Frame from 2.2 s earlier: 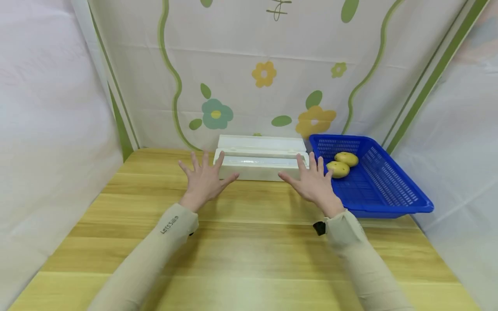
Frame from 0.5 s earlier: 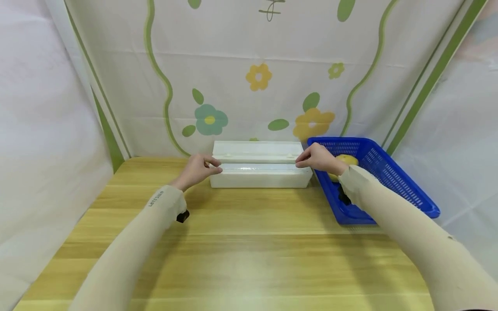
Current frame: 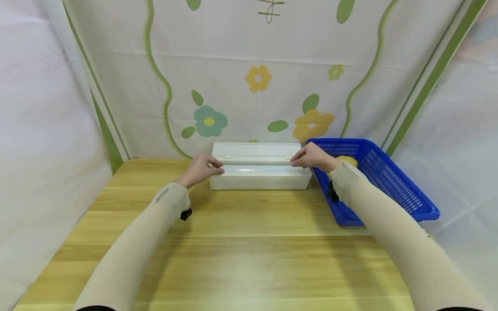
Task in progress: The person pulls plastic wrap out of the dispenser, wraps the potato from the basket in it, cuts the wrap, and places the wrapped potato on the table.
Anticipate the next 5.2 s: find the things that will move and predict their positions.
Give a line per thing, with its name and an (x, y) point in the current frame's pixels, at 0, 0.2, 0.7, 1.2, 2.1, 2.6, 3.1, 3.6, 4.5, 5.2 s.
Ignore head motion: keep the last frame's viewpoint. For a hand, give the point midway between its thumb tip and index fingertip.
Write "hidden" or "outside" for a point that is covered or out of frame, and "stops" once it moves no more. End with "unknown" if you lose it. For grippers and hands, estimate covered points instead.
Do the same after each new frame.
clear plastic wrap sheet: hidden hidden (257, 170) (257, 171) (257, 169) (256, 166) (255, 162) (255, 157) (258, 147) (260, 141)
left hand: (222, 169) (222, 170) (221, 171) (219, 172) (218, 170) (215, 163) (210, 154) (207, 145) (205, 120) (201, 103)
right hand: (292, 163) (293, 164) (295, 166) (295, 171) (301, 169) (296, 164) (300, 156) (303, 150) (313, 126) (320, 111)

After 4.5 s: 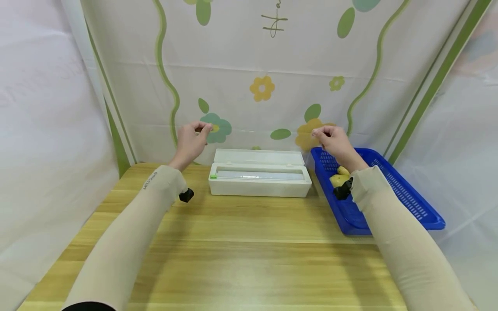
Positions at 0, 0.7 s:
left hand: (211, 126) (208, 110)
right hand: (315, 133) (321, 119)

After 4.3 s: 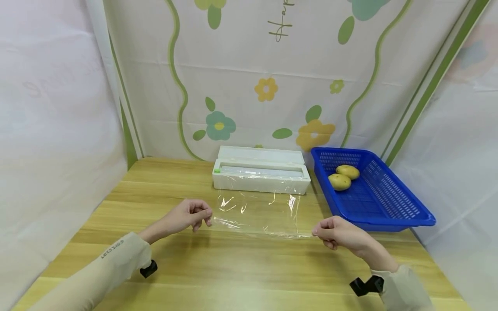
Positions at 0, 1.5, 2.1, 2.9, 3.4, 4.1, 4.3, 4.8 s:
clear plastic wrap sheet: (260, 209) (257, 219) (256, 220) (258, 223) stops
left hand: (210, 218) (205, 246) (209, 243) (211, 253) (211, 254) (212, 255) stops
right hand: (317, 238) (307, 254) (305, 260) (320, 225) (353, 159) (351, 165) (352, 165) (348, 177)

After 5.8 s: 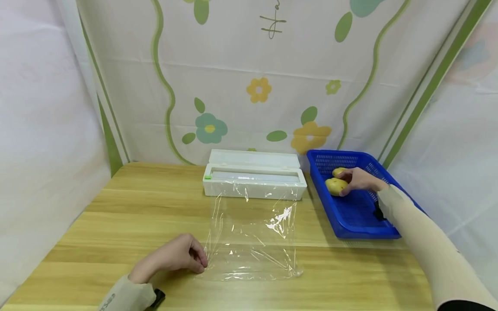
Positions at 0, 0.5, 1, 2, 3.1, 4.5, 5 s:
clear plastic wrap sheet: (252, 237) (252, 235) (252, 236) (252, 233) (253, 234) (253, 223) (253, 221)
yellow potato: (337, 187) (342, 174) (351, 156) (262, 229) (254, 241) stops
left hand: (202, 273) (203, 272) (203, 272) (202, 273) (210, 268) (212, 244) (215, 243)
right hand: (340, 187) (347, 176) (355, 158) (262, 233) (268, 244) (292, 245) (285, 243)

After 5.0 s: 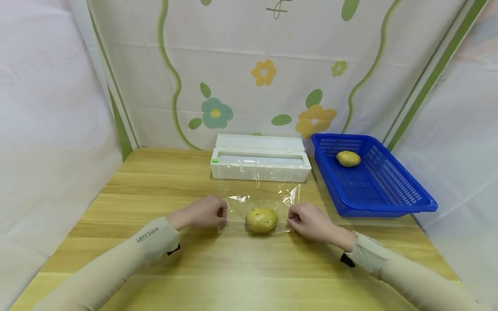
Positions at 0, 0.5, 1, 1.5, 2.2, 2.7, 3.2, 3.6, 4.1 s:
clear plastic wrap sheet: (259, 202) (260, 202) (260, 198) (261, 193) (261, 193) (261, 193) (261, 190) stops
yellow potato: (261, 220) (261, 220) (262, 216) (261, 205) (262, 206) (261, 203) (262, 200) (260, 197) (260, 196)
left hand: (224, 223) (248, 225) (254, 221) (256, 211) (257, 210) (257, 201) stops
right hand: (290, 223) (283, 228) (273, 226) (269, 210) (268, 209) (265, 205) (269, 197) stops

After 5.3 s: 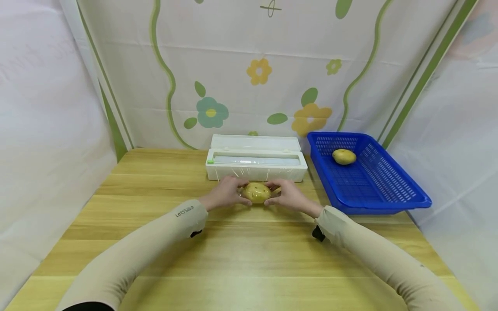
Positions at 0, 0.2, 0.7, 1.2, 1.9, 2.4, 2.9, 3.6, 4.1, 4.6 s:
clear plastic wrap sheet: (256, 185) (257, 185) (256, 183) (253, 183) (249, 178) (231, 179) stops
left hand: (251, 196) (252, 195) (251, 190) (249, 189) (250, 184) (238, 177) (214, 163) (217, 165) stops
right hand: (264, 196) (264, 196) (264, 191) (265, 194) (262, 187) (264, 181) (230, 165) (212, 161) stops

